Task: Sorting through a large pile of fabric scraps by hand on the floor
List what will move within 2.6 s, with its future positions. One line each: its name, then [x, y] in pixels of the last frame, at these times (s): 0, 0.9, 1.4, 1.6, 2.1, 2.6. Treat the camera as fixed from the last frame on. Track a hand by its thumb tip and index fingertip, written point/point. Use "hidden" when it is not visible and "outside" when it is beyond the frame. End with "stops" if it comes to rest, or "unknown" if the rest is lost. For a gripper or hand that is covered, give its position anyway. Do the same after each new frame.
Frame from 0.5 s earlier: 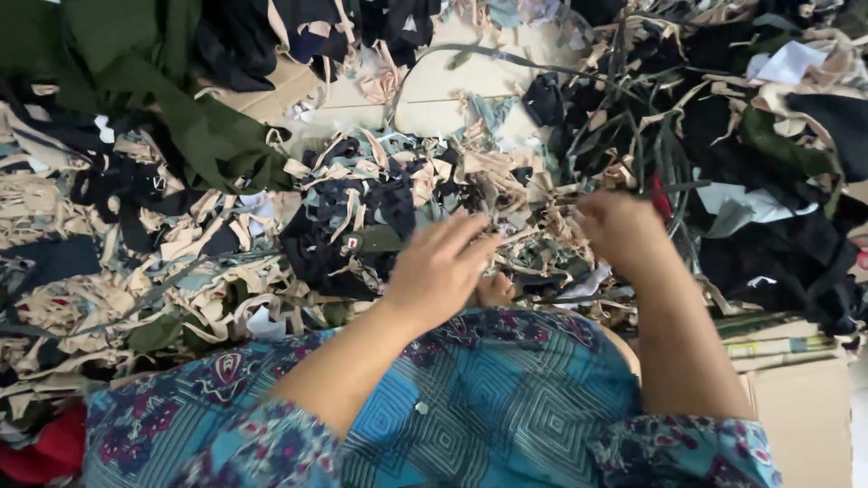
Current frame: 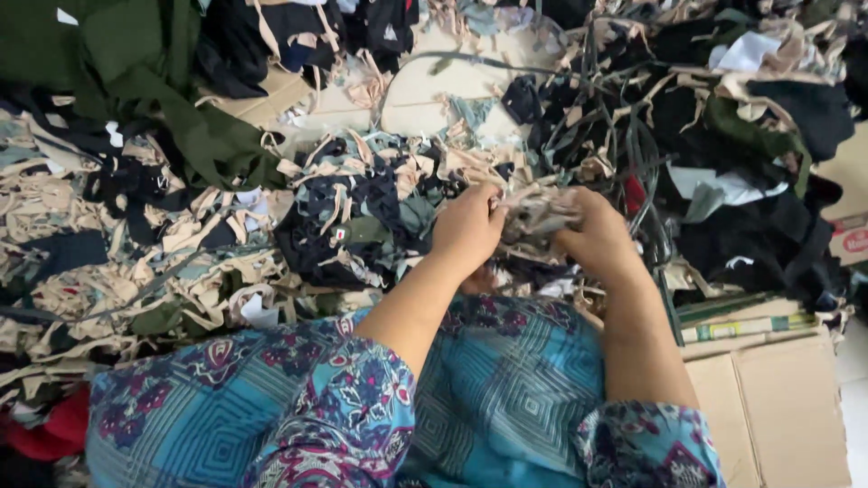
tangled bunch of beige, grey and black fabric scraps: [538, 217] [632, 177] [673, 160] [708, 172] [721, 193] [536, 230]
left hand: [508, 213]/[502, 204] [571, 284]/[544, 218] [512, 258]/[517, 241] [509, 251]/[503, 247] [543, 253]/[558, 205] [618, 224]/[583, 220]
right hand: [552, 246]/[561, 203] [620, 181]/[652, 133] [663, 164]/[703, 130] [712, 194]/[735, 137] [724, 203]/[753, 169] [543, 277]/[574, 206]

